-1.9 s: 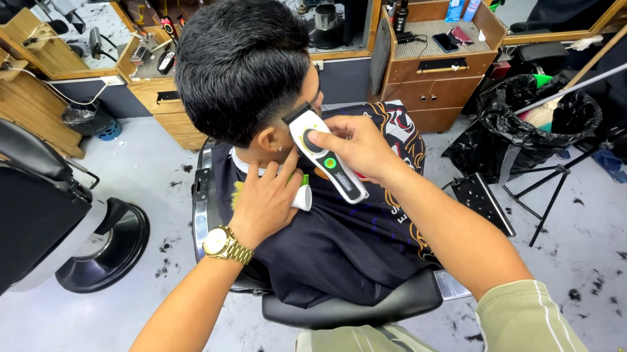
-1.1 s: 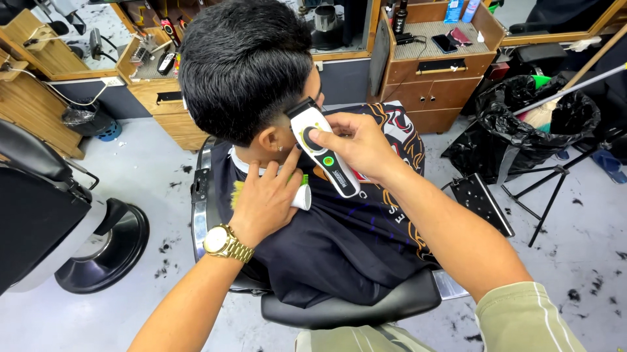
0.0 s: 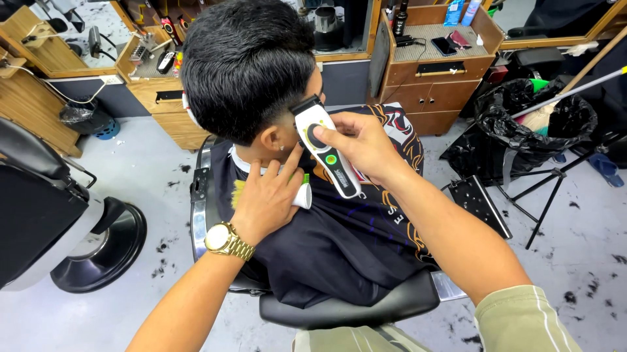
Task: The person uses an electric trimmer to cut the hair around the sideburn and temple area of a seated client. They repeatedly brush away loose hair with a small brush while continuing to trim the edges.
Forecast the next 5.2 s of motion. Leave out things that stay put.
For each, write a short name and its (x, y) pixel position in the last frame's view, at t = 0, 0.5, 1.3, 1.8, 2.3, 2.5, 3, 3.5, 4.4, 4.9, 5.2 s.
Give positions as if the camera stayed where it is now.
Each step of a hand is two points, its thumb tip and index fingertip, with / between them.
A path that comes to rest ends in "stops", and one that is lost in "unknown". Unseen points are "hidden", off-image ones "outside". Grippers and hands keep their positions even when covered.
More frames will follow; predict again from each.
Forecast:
white and black electric hair trimmer: (325, 147) (332, 151) (328, 152) (329, 154) (330, 157) (324, 151) (321, 150) (325, 152) (322, 152) (378, 154) (380, 171)
neck brush with white handle and yellow bristles: (273, 195) (273, 194) (274, 194) (274, 193) (273, 193) (273, 194) (273, 195) (272, 195) (272, 195) (297, 219) (318, 162)
small green comb: (305, 179) (305, 179) (304, 178) (305, 178) (304, 179) (304, 179) (304, 179) (305, 179) (305, 180) (327, 204) (358, 170)
left hand: (294, 198)/(296, 172) (294, 198)/(296, 172) (293, 197)/(297, 172) (294, 196)/(297, 172) (292, 197)/(296, 173) (293, 197)/(297, 172) (294, 199)/(298, 174) (294, 199)/(297, 174) (293, 199)/(298, 174) (315, 232)/(325, 197) (361, 171)/(369, 165)
right hand: (311, 133)/(314, 127) (317, 131)/(318, 131) (313, 133)/(316, 129) (315, 134)/(317, 130) (316, 138)/(318, 135) (311, 135)/(315, 125) (306, 136)/(309, 125) (309, 137)/(312, 128) (306, 137)/(312, 126) (389, 126)/(365, 138) (364, 155)/(367, 152)

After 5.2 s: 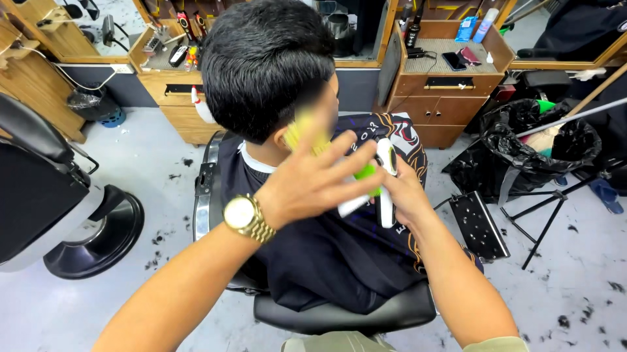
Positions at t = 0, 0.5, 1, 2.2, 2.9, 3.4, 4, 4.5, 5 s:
white and black electric hair trimmer: (386, 180) (370, 166) (334, 156) (337, 159) (360, 171) (336, 158) (335, 158) (335, 159) (332, 153)
neck brush with white handle and yellow bristles: (328, 166) (289, 203) (274, 192) stops
small green comb: (367, 177) (328, 189) (309, 181) stops
left hand: (369, 178)/(378, 173) (311, 217)/(325, 183) (290, 200)/(305, 174) stops
right hand: (371, 163)/(374, 161) (365, 148)/(360, 148) (321, 138)/(324, 137) (324, 138)/(326, 138) (338, 161)/(342, 162) (325, 140)/(326, 136) (327, 140)/(326, 139) (327, 139)/(327, 138) (320, 138)/(323, 132)

